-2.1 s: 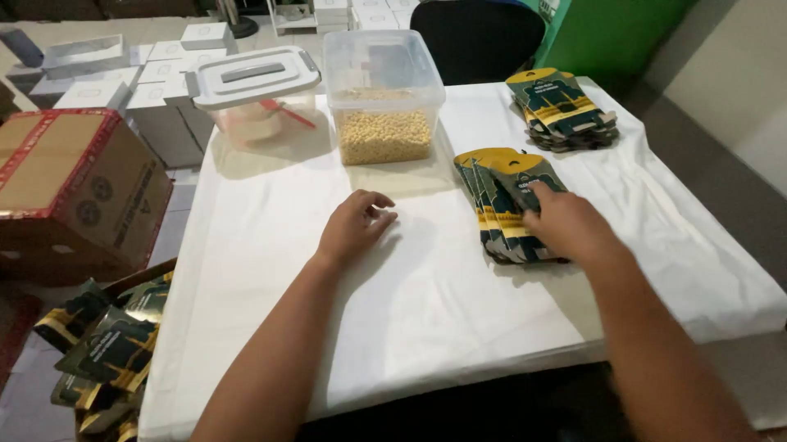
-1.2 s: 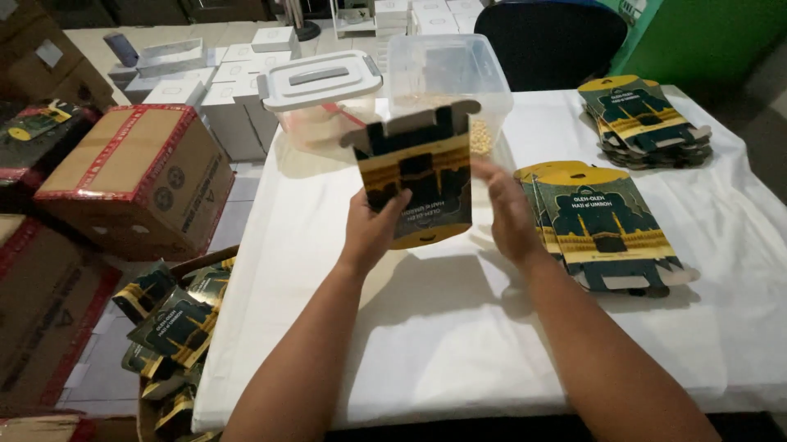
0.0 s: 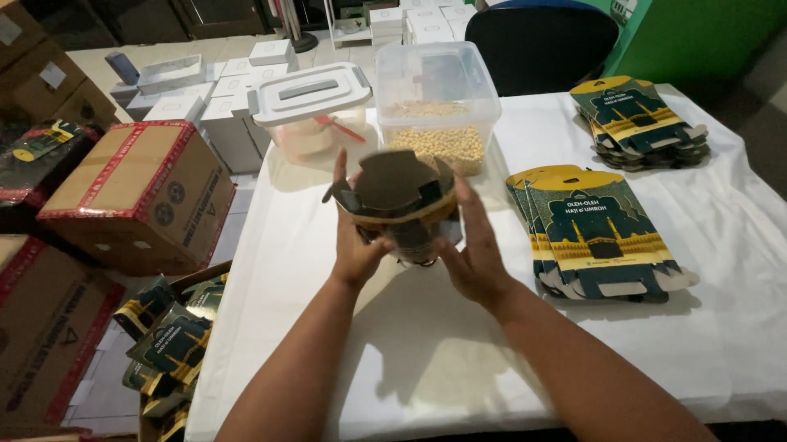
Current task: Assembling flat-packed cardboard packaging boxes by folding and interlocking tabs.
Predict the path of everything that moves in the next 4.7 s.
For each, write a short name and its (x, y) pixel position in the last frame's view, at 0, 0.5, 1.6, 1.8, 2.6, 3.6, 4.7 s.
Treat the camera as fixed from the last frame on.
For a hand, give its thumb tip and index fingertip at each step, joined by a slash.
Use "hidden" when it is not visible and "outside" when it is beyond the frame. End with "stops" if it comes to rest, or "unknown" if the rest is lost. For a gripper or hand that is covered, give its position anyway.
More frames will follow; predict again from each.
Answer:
green and yellow cardboard box: (403, 206) (418, 223) (415, 217) (422, 215) (430, 206) (449, 199) (426, 197)
left hand: (405, 252)/(341, 149) (404, 231)/(401, 205) (414, 253)/(424, 221) (432, 256)/(430, 228) (428, 237)/(423, 230) (442, 234)/(425, 198) (428, 236)/(422, 226)
right hand: (435, 241)/(449, 171) (434, 234)/(435, 197) (438, 255)/(450, 219) (439, 248)/(446, 219) (426, 236)/(429, 229) (465, 205)/(462, 199) (432, 232)/(427, 222)

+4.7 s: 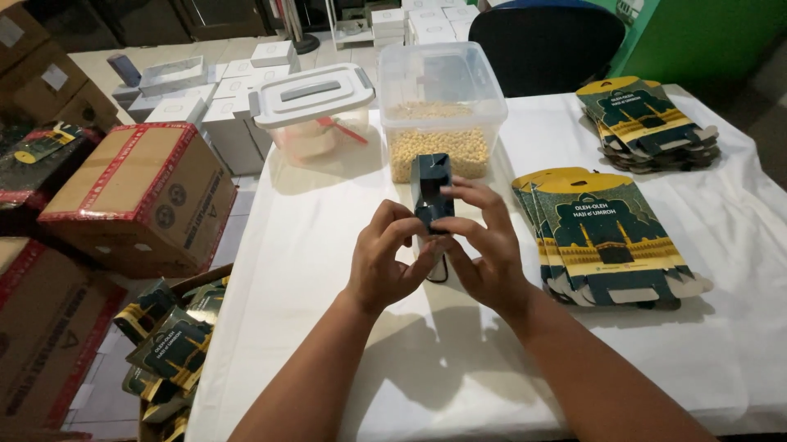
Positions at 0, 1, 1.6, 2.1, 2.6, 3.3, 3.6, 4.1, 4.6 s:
green and yellow cardboard box: (432, 200) (444, 207) (446, 205) (440, 213) (427, 214) (418, 205) (430, 195) (419, 211) (444, 233)
left hand: (433, 241)/(427, 231) (422, 229)/(427, 218) (444, 238)/(434, 215) (427, 234)/(432, 209) (429, 236)/(434, 219) (424, 225)/(415, 206) (410, 214)/(398, 195) (405, 226)/(373, 183) (458, 276)/(436, 231)
right hand: (438, 237)/(432, 226) (437, 228)/(452, 212) (444, 222)/(448, 217) (462, 214)/(449, 194) (440, 229)/(440, 210) (445, 227)/(444, 199) (461, 213)/(463, 184) (426, 254)/(440, 217) (470, 232)/(454, 196)

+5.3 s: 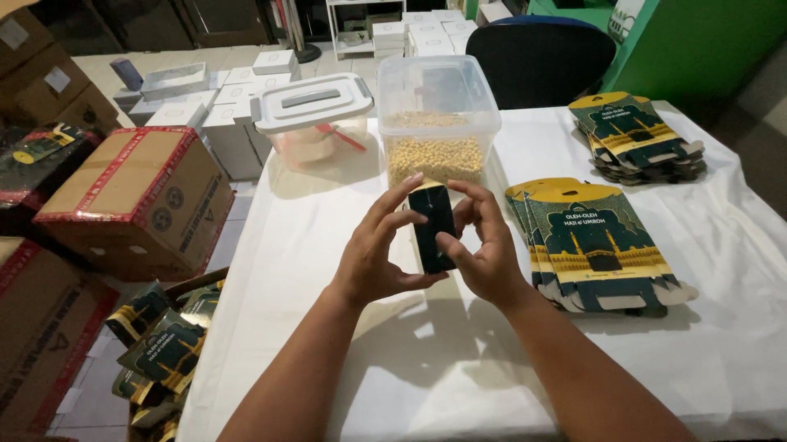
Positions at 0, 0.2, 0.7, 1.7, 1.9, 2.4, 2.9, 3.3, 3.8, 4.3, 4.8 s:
green and yellow cardboard box: (432, 227) (436, 215) (428, 226) (427, 174) (438, 177) (412, 212) (426, 227) (426, 232) (416, 227) stops
left hand: (448, 268)/(425, 222) (444, 262)/(435, 197) (424, 253)/(408, 209) (359, 190)/(364, 180) (397, 205)/(356, 177) (435, 260)/(374, 167) (434, 249)/(403, 181) (438, 259)/(410, 184) (389, 223)/(389, 185) (380, 215)/(381, 197) (400, 213)/(388, 223)
right hand: (438, 240)/(455, 184) (418, 261)/(460, 177) (432, 256)/(450, 185) (449, 217)/(508, 166) (464, 209)/(504, 168) (454, 225)/(436, 201) (470, 211)/(462, 204) (462, 247)/(439, 223) (441, 228)/(441, 209) (438, 228)/(465, 185) (415, 241)/(434, 212)

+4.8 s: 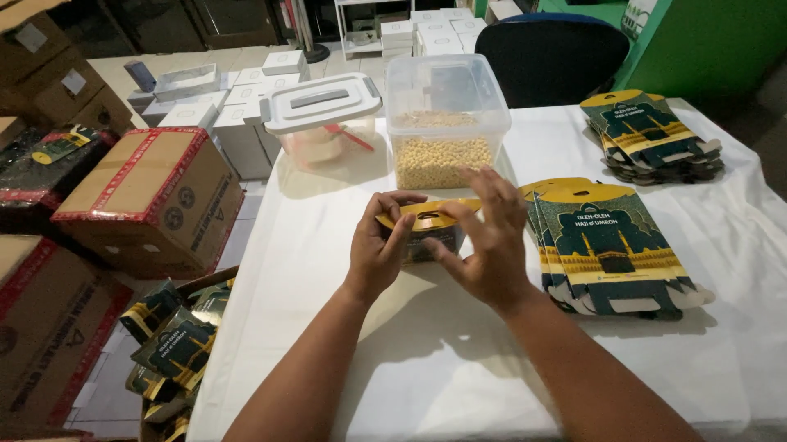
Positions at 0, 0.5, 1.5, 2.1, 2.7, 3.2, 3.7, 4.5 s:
green and yellow cardboard box: (427, 228) (431, 230) (278, 234) hidden hidden hidden hidden hidden
green and yellow cardboard box: (607, 247) (607, 247) (607, 247) (607, 247) (607, 247) (623, 251) (637, 180) (402, 209)
left hand: (409, 212)/(397, 222) (386, 203)/(395, 223) (277, 261)/(221, 232) (144, 314)/(133, 294) (419, 248)/(407, 227) (434, 269)/(425, 249) (432, 264)/(423, 251) (374, 231)/(376, 219)
right hand: (424, 241)/(443, 212) (453, 220)/(452, 215) (418, 289)/(425, 260) (425, 287)/(423, 259) (428, 266)/(437, 235) (576, 270)/(614, 240) (685, 183)/(672, 177) (473, 217)/(462, 208)

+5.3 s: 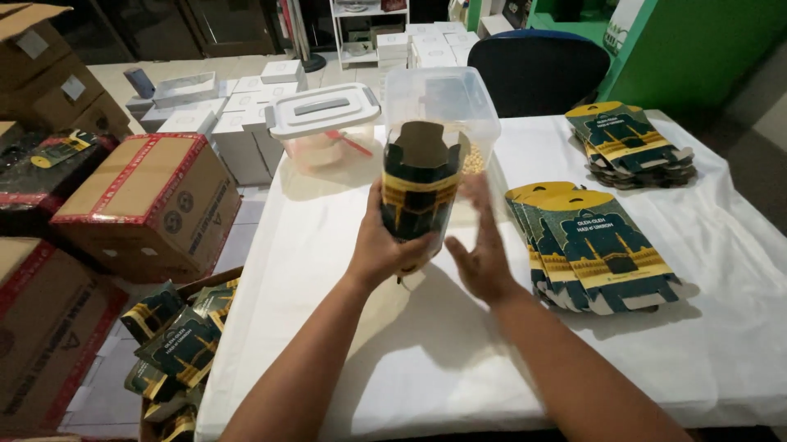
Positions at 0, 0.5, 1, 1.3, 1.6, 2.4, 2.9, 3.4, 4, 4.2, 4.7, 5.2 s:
green and yellow cardboard box: (421, 194) (430, 190) (439, 192) (431, 200) (429, 198) (427, 191) (426, 192) (425, 193) (454, 202) (453, 201) (437, 197) (435, 194)
left hand: (438, 239)/(395, 171) (443, 250)/(389, 178) (431, 238)/(429, 210) (412, 225)/(421, 211) (411, 223)/(414, 209) (435, 242)/(438, 234) (436, 246)/(420, 218) (423, 252)/(406, 208) (443, 251)/(442, 222) (448, 254)/(449, 225) (442, 249)/(441, 231) (439, 246)/(417, 217)
right hand: (446, 242)/(476, 178) (440, 213)/(440, 181) (441, 219)/(444, 195) (441, 230)/(437, 210) (469, 223)/(452, 204) (441, 248)/(448, 226) (445, 241)/(449, 233) (433, 263)/(454, 225) (468, 209)/(470, 201) (461, 228)/(452, 224) (447, 237)/(451, 231) (441, 254)/(435, 226)

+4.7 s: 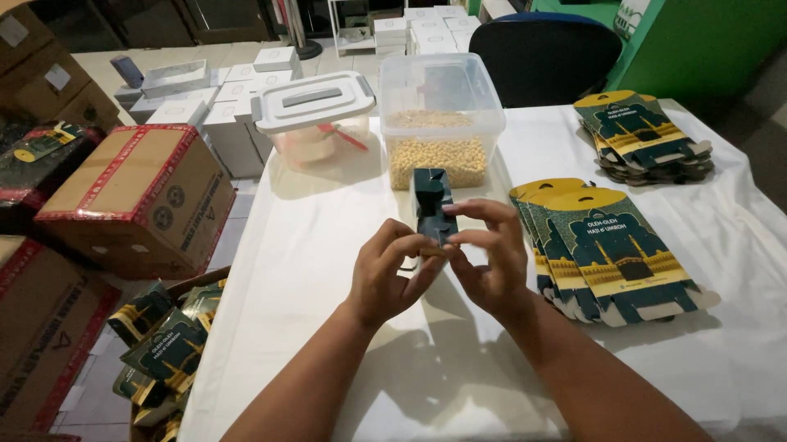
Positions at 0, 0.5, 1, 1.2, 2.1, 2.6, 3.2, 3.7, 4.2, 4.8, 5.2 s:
green and yellow cardboard box: (432, 215) (430, 210) (439, 222) (442, 222) (445, 224) (443, 223) (422, 216) (423, 225) (414, 211) (419, 206) (420, 216)
left hand: (440, 259)/(439, 239) (437, 255)/(412, 224) (416, 237)/(404, 221) (418, 241)/(413, 221) (441, 247)/(430, 215) (434, 243)/(430, 213) (426, 239)/(426, 220) (429, 245)/(434, 231) (419, 226)/(413, 209) (401, 223)/(366, 186) (426, 262)/(394, 192)
right hand: (445, 246)/(450, 239) (438, 266)/(432, 234) (474, 229)/(477, 211) (446, 231)/(462, 221) (445, 224)/(454, 230) (439, 232)/(450, 235) (454, 231)/(436, 204) (439, 233)/(440, 219) (436, 231)/(438, 200) (441, 229)/(466, 190) (428, 276)/(438, 224)

